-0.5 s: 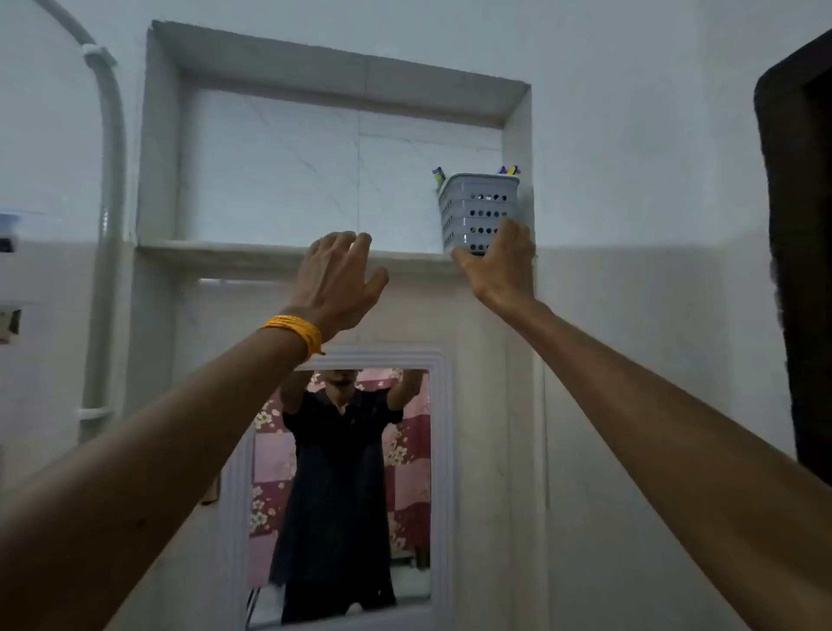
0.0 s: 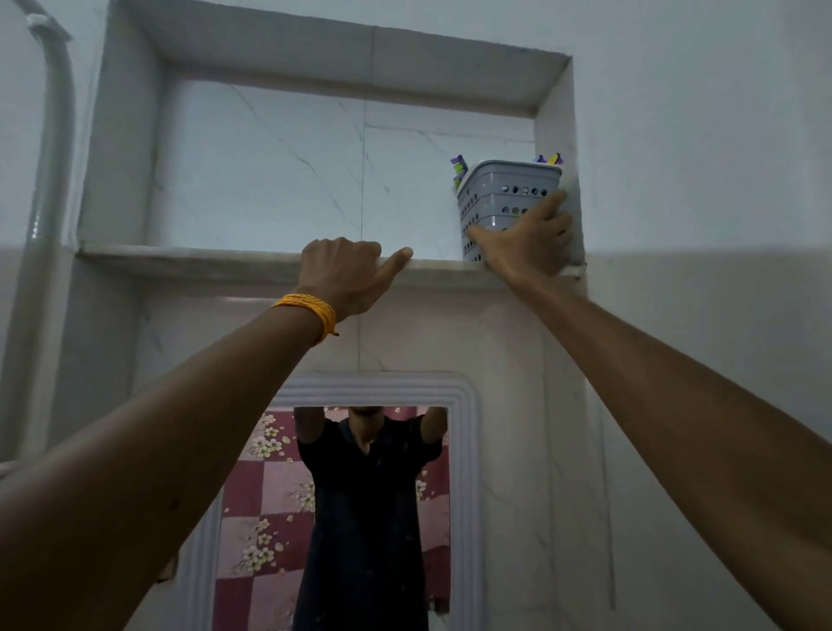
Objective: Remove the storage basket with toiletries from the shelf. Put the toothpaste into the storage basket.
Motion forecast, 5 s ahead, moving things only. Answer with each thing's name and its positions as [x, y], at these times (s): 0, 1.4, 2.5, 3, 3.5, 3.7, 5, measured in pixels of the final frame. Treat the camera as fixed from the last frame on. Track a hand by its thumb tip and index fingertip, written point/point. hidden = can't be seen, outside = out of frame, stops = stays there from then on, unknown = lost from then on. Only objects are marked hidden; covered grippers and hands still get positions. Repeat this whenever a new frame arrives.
grey perforated toiletry basket: [507, 211] outside outside outside outside outside outside
left hand: [405, 251]/[363, 276] outside outside outside outside outside outside
right hand: [469, 227]/[565, 194] outside outside outside outside outside outside

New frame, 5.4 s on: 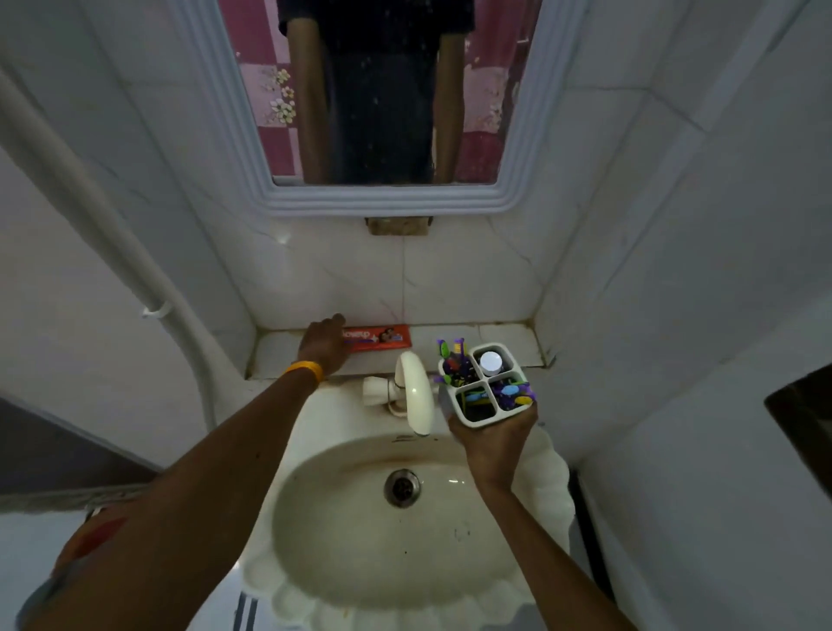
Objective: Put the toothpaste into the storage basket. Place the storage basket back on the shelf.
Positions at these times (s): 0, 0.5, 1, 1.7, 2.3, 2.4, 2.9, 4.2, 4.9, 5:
grey perforated toiletry basket: [485, 389] [485, 390] [484, 389] [493, 391] [491, 390] [490, 390] [522, 335] hidden hidden hidden
red and purple tube with white cap: [490, 363] [490, 365] [490, 366] [495, 361] [493, 362] [492, 364] [520, 272] hidden hidden hidden
red Closeup toothpaste tube: [372, 338] [379, 341] [403, 292] [485, 394] [483, 409] [475, 399] [510, 312] hidden hidden hidden
left hand: [345, 345]/[339, 321] [358, 361]/[352, 338] [400, 268]/[383, 267] [497, 360]/[466, 361] [498, 357]/[463, 363] [473, 333]/[449, 340] [412, 221]/[396, 206] unknown
right hand: [444, 416]/[510, 390] [443, 413]/[505, 390] [442, 412]/[509, 388] [441, 418]/[512, 389] [442, 418]/[510, 389] [444, 416]/[511, 388] [475, 328]/[554, 299] unknown

